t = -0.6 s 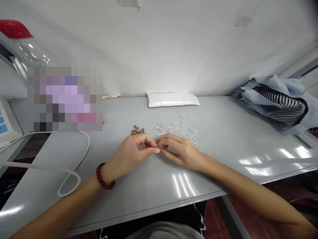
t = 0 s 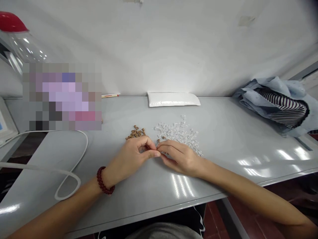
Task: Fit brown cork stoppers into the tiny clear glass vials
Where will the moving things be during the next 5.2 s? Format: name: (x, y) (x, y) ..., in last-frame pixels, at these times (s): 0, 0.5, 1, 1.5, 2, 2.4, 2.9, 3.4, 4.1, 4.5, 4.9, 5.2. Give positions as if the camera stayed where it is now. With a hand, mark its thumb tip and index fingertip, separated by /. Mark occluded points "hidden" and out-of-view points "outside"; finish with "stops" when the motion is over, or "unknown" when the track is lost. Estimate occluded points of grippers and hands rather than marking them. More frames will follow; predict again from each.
tiny clear glass vial: (159, 151) hidden hidden hidden hidden hidden hidden hidden hidden (172, 155) stops
brown cork stopper: (157, 151) hidden hidden hidden hidden hidden hidden hidden hidden (168, 155) stops
tiny clear glass vial: hidden hidden (154, 129) (155, 132) (160, 127) (156, 132) (158, 135) (160, 132) (161, 130) stops
brown cork stopper: hidden hidden hidden (151, 130) (155, 134) (154, 135) (158, 139) (160, 133) (159, 132) stops
tiny clear glass vial: hidden hidden hidden hidden hidden hidden hidden hidden hidden (167, 141) (160, 143) (158, 144)
brown cork stopper: hidden hidden hidden hidden hidden hidden hidden hidden (144, 135) (151, 138) (158, 145) (156, 145)
left hand: (160, 150)/(155, 154) (144, 131)/(147, 129) (146, 132)/(149, 133) (148, 132)/(151, 131) (152, 134)/(153, 133) (152, 136)/(153, 139) (155, 138)/(155, 141) (146, 136)/(147, 137) (144, 137)/(144, 139) (151, 140)/(151, 141) (160, 146)/(157, 149) (162, 147)/(155, 150)
right hand: (161, 154)/(156, 153) (162, 135)/(158, 131) (160, 130)/(152, 130) (163, 131)/(156, 133) (160, 127)/(159, 127) (160, 129)/(154, 127) (159, 132)/(154, 135) (159, 132)/(158, 132) (167, 143)/(164, 143) (168, 144)/(169, 146) (163, 147)/(161, 149) (166, 145)/(159, 151)

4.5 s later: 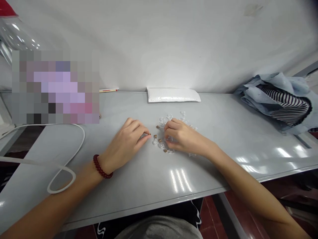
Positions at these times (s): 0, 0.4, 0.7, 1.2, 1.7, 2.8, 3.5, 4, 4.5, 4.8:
tiny clear glass vial: (165, 137) (158, 139) (157, 140) (160, 154) hidden hidden hidden hidden hidden hidden
brown cork stopper: (149, 134) (157, 140) (155, 141) (158, 154) hidden hidden hidden hidden hidden hidden
tiny clear glass vial: hidden hidden hidden hidden hidden (171, 124) (163, 130) (160, 137) (157, 137) hidden
brown cork stopper: hidden hidden hidden hidden hidden (132, 123) (140, 121) (158, 139) hidden hidden
left hand: (149, 135)/(149, 137) (158, 142)/(156, 145) (160, 143)/(153, 146) (161, 149)/(152, 154) (134, 122)/(135, 124) (130, 124)/(131, 126) (138, 122)/(139, 125) (157, 137)/(157, 142) (149, 130)/(148, 134) (140, 135)/(140, 138)
right hand: (167, 140)/(167, 142) (161, 143)/(159, 145) (165, 141)/(157, 147) (162, 150)/(159, 155) (162, 132)/(159, 131) (174, 127)/(169, 126) (166, 132)/(162, 131) (171, 143)/(159, 141) (164, 138)/(159, 138) (163, 134)/(160, 132)

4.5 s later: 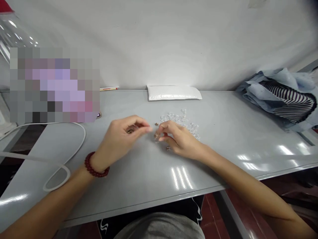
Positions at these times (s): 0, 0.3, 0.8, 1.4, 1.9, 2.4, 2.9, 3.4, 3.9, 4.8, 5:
tiny clear glass vial: hidden hidden hidden (164, 122) (158, 130) (160, 137) (161, 121) hidden hidden hidden hidden
brown cork stopper: hidden hidden hidden (145, 131) (154, 129) (157, 138) (159, 123) hidden hidden hidden hidden
tiny clear glass vial: hidden hidden hidden hidden hidden hidden hidden (162, 120) (160, 120) (157, 132) (160, 123)
brown cork stopper: hidden hidden hidden hidden hidden hidden hidden (141, 126) (149, 125) (155, 134) (161, 124)
left hand: (150, 129)/(148, 132) (140, 134)/(140, 137) (142, 133)/(140, 137) (145, 132)/(144, 136) (153, 130)/(154, 130) (154, 137)/(153, 140) (139, 127)/(142, 127) (138, 126)/(140, 130) (148, 126)/(149, 128) (156, 133)/(157, 138) (145, 125)/(146, 127)
right hand: (165, 137)/(160, 136) (163, 132)/(160, 131) (173, 122)/(162, 122) (167, 125)/(162, 125) (160, 131)/(157, 127) (162, 137)/(158, 139) (164, 120)/(159, 121) (166, 120)/(160, 124) (166, 122)/(159, 122) (158, 132)/(155, 135) (161, 123)/(160, 124)

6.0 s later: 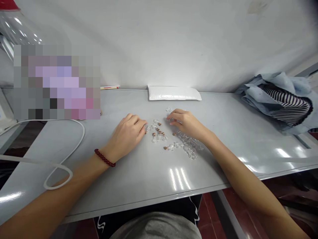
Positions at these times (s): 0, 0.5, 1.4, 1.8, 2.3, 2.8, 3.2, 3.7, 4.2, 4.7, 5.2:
tiny clear glass vial: (168, 119) (163, 121) (158, 133) (164, 121) (168, 124) (168, 124) hidden hidden hidden hidden hidden
brown cork stopper: (146, 125) (150, 124) (155, 130) (163, 121) (165, 126) (165, 126) hidden hidden hidden hidden hidden
tiny clear glass vial: hidden hidden (169, 109) (169, 109) (169, 112) (168, 113) (162, 122) (158, 130) (160, 123) hidden hidden
brown cork stopper: hidden hidden hidden hidden hidden (139, 126) (149, 123) (156, 129) (159, 121) hidden hidden
left hand: (143, 126)/(146, 126) (147, 125)/(151, 127) (153, 130)/(157, 134) (135, 119)/(138, 121) (134, 123)/(139, 123) (139, 126)/(140, 129) (147, 124)/(148, 126) (154, 130)/(156, 132) (144, 125)/(148, 116) (137, 126)/(137, 130) (138, 123)/(137, 127)
right hand: (173, 121)/(166, 122) (165, 120)/(165, 119) (157, 134)/(155, 137) (165, 125)/(162, 125) (172, 114)/(163, 108) (172, 115)/(165, 115) (163, 124)/(162, 121) (159, 132)/(156, 130) (162, 123)/(160, 122) (178, 113)/(172, 113) (180, 119)/(174, 119)

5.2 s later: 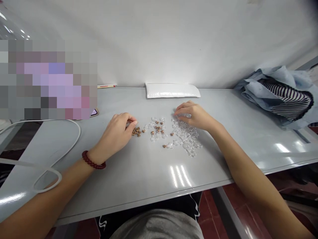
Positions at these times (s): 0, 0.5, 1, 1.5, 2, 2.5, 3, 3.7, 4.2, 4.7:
tiny clear glass vial: (175, 115) (165, 116) (159, 128) (159, 132) (160, 131) (159, 128) hidden hidden hidden hidden
brown cork stopper: (136, 121) (151, 125) (157, 130) (157, 132) (158, 132) (157, 130) hidden hidden hidden hidden
left hand: (136, 122)/(135, 125) (152, 126)/(152, 126) (155, 131)/(160, 133) (156, 130)/(159, 134) (158, 136)/(161, 131) (157, 136)/(158, 131) (140, 126)/(143, 126) (140, 128)/(145, 127) (142, 127)/(141, 133) (142, 129)/(141, 135)
right hand: (179, 117)/(173, 117) (169, 118)/(164, 118) (161, 134)/(156, 123) (158, 136)/(156, 125) (159, 133)/(160, 124) (160, 129)/(160, 122) (182, 115)/(178, 116) (174, 121)/(170, 121) (177, 116)/(173, 119) (172, 119)/(169, 122)

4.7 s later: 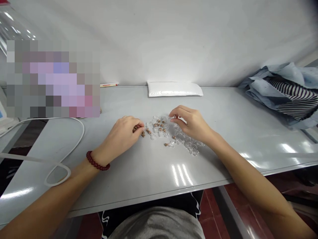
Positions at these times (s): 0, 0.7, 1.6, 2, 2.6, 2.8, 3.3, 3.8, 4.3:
tiny clear glass vial: (170, 118) (156, 129) (158, 130) (160, 134) (170, 117) hidden hidden hidden hidden
brown cork stopper: (144, 127) (153, 126) (155, 128) (157, 133) (168, 118) hidden hidden hidden hidden
tiny clear glass vial: hidden hidden hidden hidden hidden hidden (172, 124) (167, 125) (165, 137)
brown cork stopper: hidden hidden hidden hidden hidden hidden (141, 119) (161, 130) (163, 139)
left hand: (144, 127)/(143, 134) (155, 125)/(157, 129) (156, 126)/(156, 125) (159, 130)/(158, 131) (141, 120)/(142, 118) (142, 119)/(142, 121) (141, 120)/(141, 122) (160, 131)/(159, 130) (164, 138)/(161, 140)
right hand: (174, 118)/(171, 120) (158, 131)/(156, 132) (159, 133)/(159, 130) (161, 133)/(158, 136) (174, 116)/(169, 119) (180, 117)/(177, 119) (175, 128)/(171, 128) (170, 126)/(164, 125) (166, 136)/(161, 140)

